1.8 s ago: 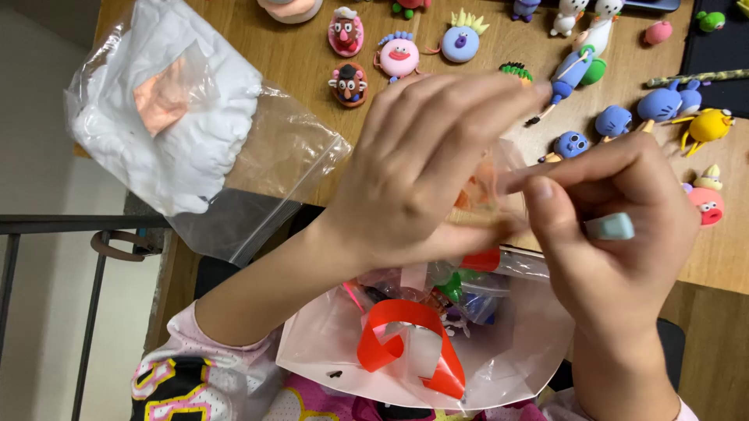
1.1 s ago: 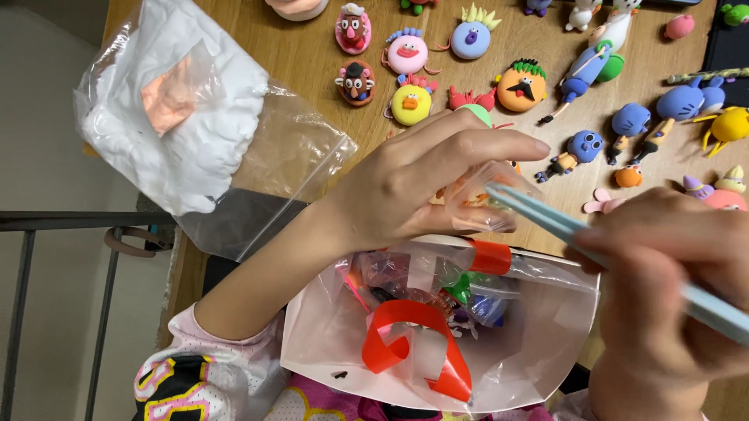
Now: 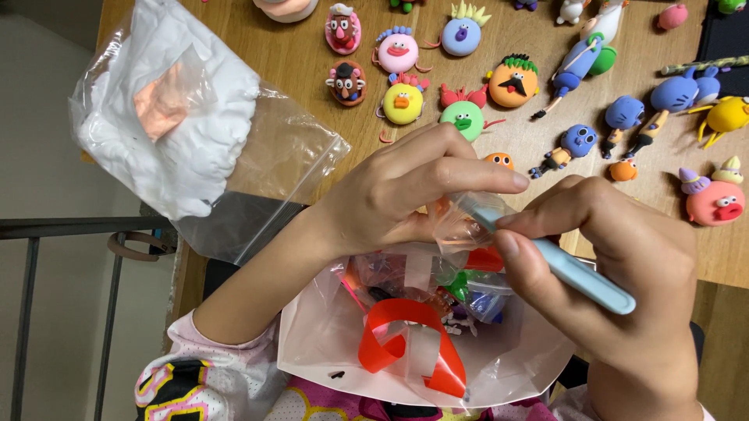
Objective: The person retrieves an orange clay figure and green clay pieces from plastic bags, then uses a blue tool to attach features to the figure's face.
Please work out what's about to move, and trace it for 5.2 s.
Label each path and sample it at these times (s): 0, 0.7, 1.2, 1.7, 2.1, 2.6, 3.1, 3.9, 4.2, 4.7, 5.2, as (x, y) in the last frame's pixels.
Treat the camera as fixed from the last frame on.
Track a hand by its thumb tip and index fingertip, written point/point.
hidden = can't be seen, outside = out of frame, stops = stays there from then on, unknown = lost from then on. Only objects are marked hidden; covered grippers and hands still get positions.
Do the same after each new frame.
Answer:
light blue plastic tweezers: (550, 257) (554, 254) (564, 237) (601, 241) (550, 253) (545, 263) (555, 246) (595, 263) (603, 248) (592, 283) (558, 276)
left hand: (483, 223)/(513, 184) (485, 226)/(512, 179) (482, 230)/(511, 181) (484, 231)/(509, 180) (473, 239)/(506, 180) (476, 239)/(504, 180) (478, 240)/(500, 180) (483, 248)/(506, 188) (474, 254)/(505, 184) (491, 259)/(505, 189) (485, 260)/(505, 199)
right hand: (506, 232)/(522, 240) (504, 229)/(522, 235) (518, 216)/(529, 219) (562, 226)/(574, 225) (501, 237)/(517, 238) (495, 242)/(515, 247) (508, 229)/(519, 231) (556, 252)/(571, 245) (643, 247)/(629, 242) (574, 273)/(581, 262) (506, 253)/(521, 255)

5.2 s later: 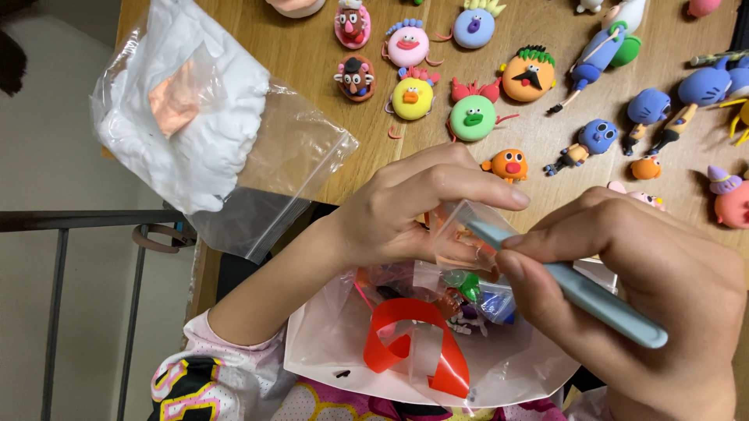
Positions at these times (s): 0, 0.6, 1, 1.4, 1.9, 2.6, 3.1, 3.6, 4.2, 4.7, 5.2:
light blue plastic tweezers: (564, 281) (572, 259) (584, 267) (616, 262) (560, 184) (561, 184) (562, 208) (546, 201) (573, 194) (604, 203) (577, 208)
small zip bag of orange clay: (463, 234) (463, 233) (465, 231) (483, 197) (472, 127) (472, 134) (466, 145) (461, 161) (471, 168) (466, 161) (458, 160)
left hand: (489, 262)/(510, 198) (493, 256)/(512, 197) (488, 255)/(510, 191) (476, 183)/(504, 158) (473, 127)/(482, 81) (471, 137)/(474, 90) (460, 147)/(464, 104) (456, 156)/(457, 128) (456, 152)/(464, 136) (458, 157)/(460, 133) (463, 173)/(468, 130)
right hand: (509, 255)/(525, 257) (521, 243)/(532, 243) (536, 249)/(552, 243) (573, 240)/(602, 237) (521, 152)/(531, 156) (519, 159)/(530, 158) (525, 182)/(538, 184) (506, 181)/(520, 185) (532, 173)/(540, 179) (570, 178)/(575, 182) (555, 198)/(568, 192)

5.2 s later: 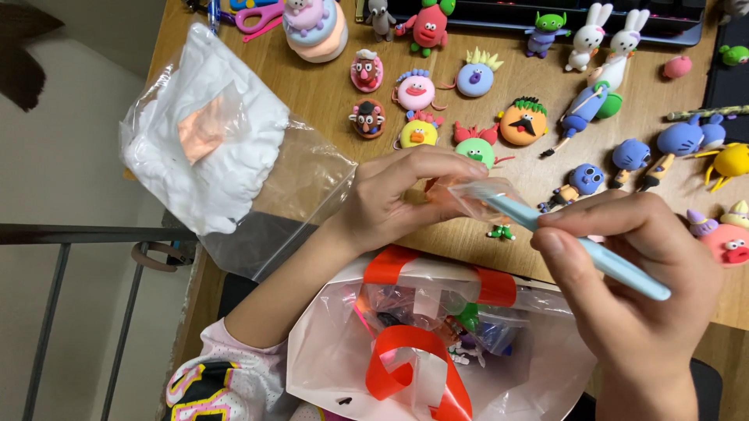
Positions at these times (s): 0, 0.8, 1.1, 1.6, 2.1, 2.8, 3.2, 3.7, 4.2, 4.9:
light blue plastic tweezers: (570, 243) (552, 253) (565, 250) (611, 249) (612, 230) (550, 222) (542, 226) (540, 228) (549, 228) (551, 240)
small zip bag of orange clay: (463, 196) (446, 195) (446, 194) (444, 195) (379, 216) stops
left hand: (467, 208)/(472, 170) (446, 190)/(454, 159) (446, 190)/(450, 157) (435, 198)/(445, 163) (384, 206)/(380, 190) (417, 194)/(421, 175) (437, 212)/(437, 195) (447, 220)/(444, 208) (418, 199)/(426, 193) (442, 218)/(433, 207)
right hand: (550, 234)/(561, 228) (528, 251)/(539, 243) (567, 249)/(573, 245) (647, 249)/(631, 246) (652, 224)/(634, 227) (572, 219)/(567, 218) (573, 218)/(559, 220) (562, 201)/(557, 236) (578, 207)/(571, 233) (571, 229)/(577, 236)

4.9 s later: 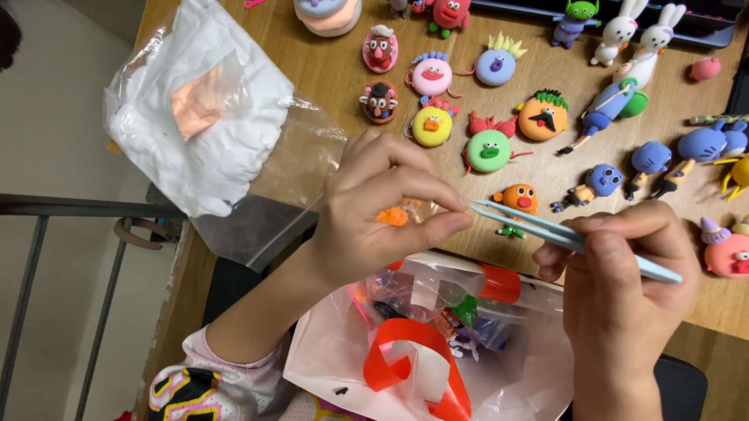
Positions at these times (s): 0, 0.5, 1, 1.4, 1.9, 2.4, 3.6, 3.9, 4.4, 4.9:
light blue plastic tweezers: (576, 241) (580, 243) (578, 237) (575, 241) (562, 244) (561, 245) (558, 247) (572, 246) stops
left hand: (471, 213)/(462, 201) (476, 213)/(482, 197) (467, 203)/(471, 193) (460, 200)/(469, 186) (454, 207)/(460, 197) (451, 196)/(460, 191) (453, 194)/(460, 190) (439, 185)/(451, 187) (460, 210)/(470, 189) (463, 219)/(465, 199)
right hand: (599, 230)/(603, 238) (598, 232)/(597, 238) (602, 231)/(599, 234) (599, 237)/(592, 239) (586, 249)/(582, 241) (582, 250)/(581, 241) (573, 253)/(578, 247) (592, 249)/(594, 244) (601, 245)/(591, 239) (603, 251)/(593, 243)

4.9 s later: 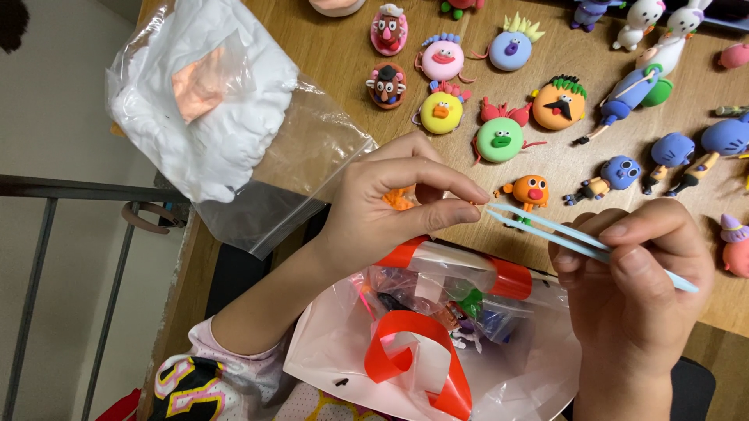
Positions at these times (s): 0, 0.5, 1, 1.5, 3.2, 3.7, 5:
light blue plastic tweezers: (591, 247) (581, 245) (574, 242) (574, 244) outside stops
orange clay figure with green shoes: (529, 196) (529, 196) (529, 196) (529, 196) (529, 196) (529, 196) (556, 216)
left hand: (476, 215)/(478, 193) (477, 216)/(475, 201) (477, 222)/(473, 204) (477, 220)/(473, 205) (483, 171)/(498, 167) (414, 178)/(410, 176) (457, 202)/(457, 200)
right hand: (625, 253)/(613, 243) (615, 246)/(603, 239) (604, 236)/(594, 235) (603, 241)/(592, 237) (695, 275)/(709, 256) (551, 186)/(548, 173) (544, 242)/(589, 220)

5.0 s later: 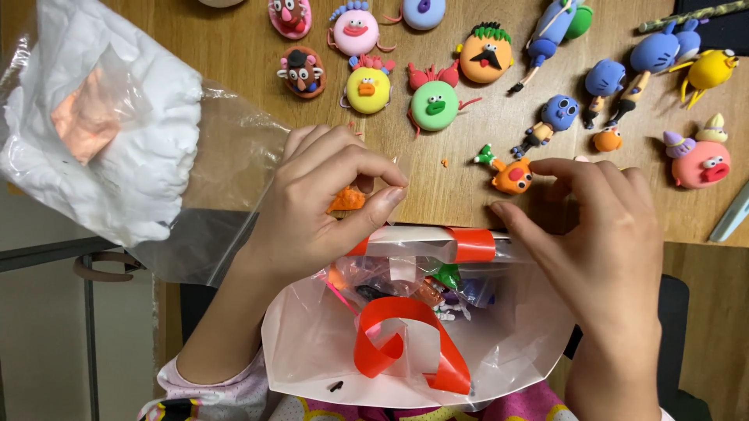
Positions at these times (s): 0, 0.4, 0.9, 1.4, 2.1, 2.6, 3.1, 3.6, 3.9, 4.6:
orange clay figure with green shoes: (507, 173) (530, 204) (486, 209) (483, 212) (481, 219) (483, 222) (479, 223) (468, 225) (467, 225) (458, 220)
left hand: (397, 187)/(397, 184) (396, 190)/(396, 188) (427, 208)/(423, 202) (451, 219)/(449, 207) (433, 201)/(467, 211) (434, 202)/(470, 212) (441, 204)/(467, 211) (443, 198)/(458, 209) (442, 200)/(456, 209) (442, 232)/(454, 183)
right hand: (500, 203)/(538, 171) (549, 234)/(555, 190) (519, 222)/(497, 172) (519, 217)/(479, 171) (514, 220)/(471, 178) (515, 223)/(475, 182) (512, 222)/(469, 184) (501, 226)/(462, 186) (500, 225)/(460, 185) (484, 206)/(440, 167)

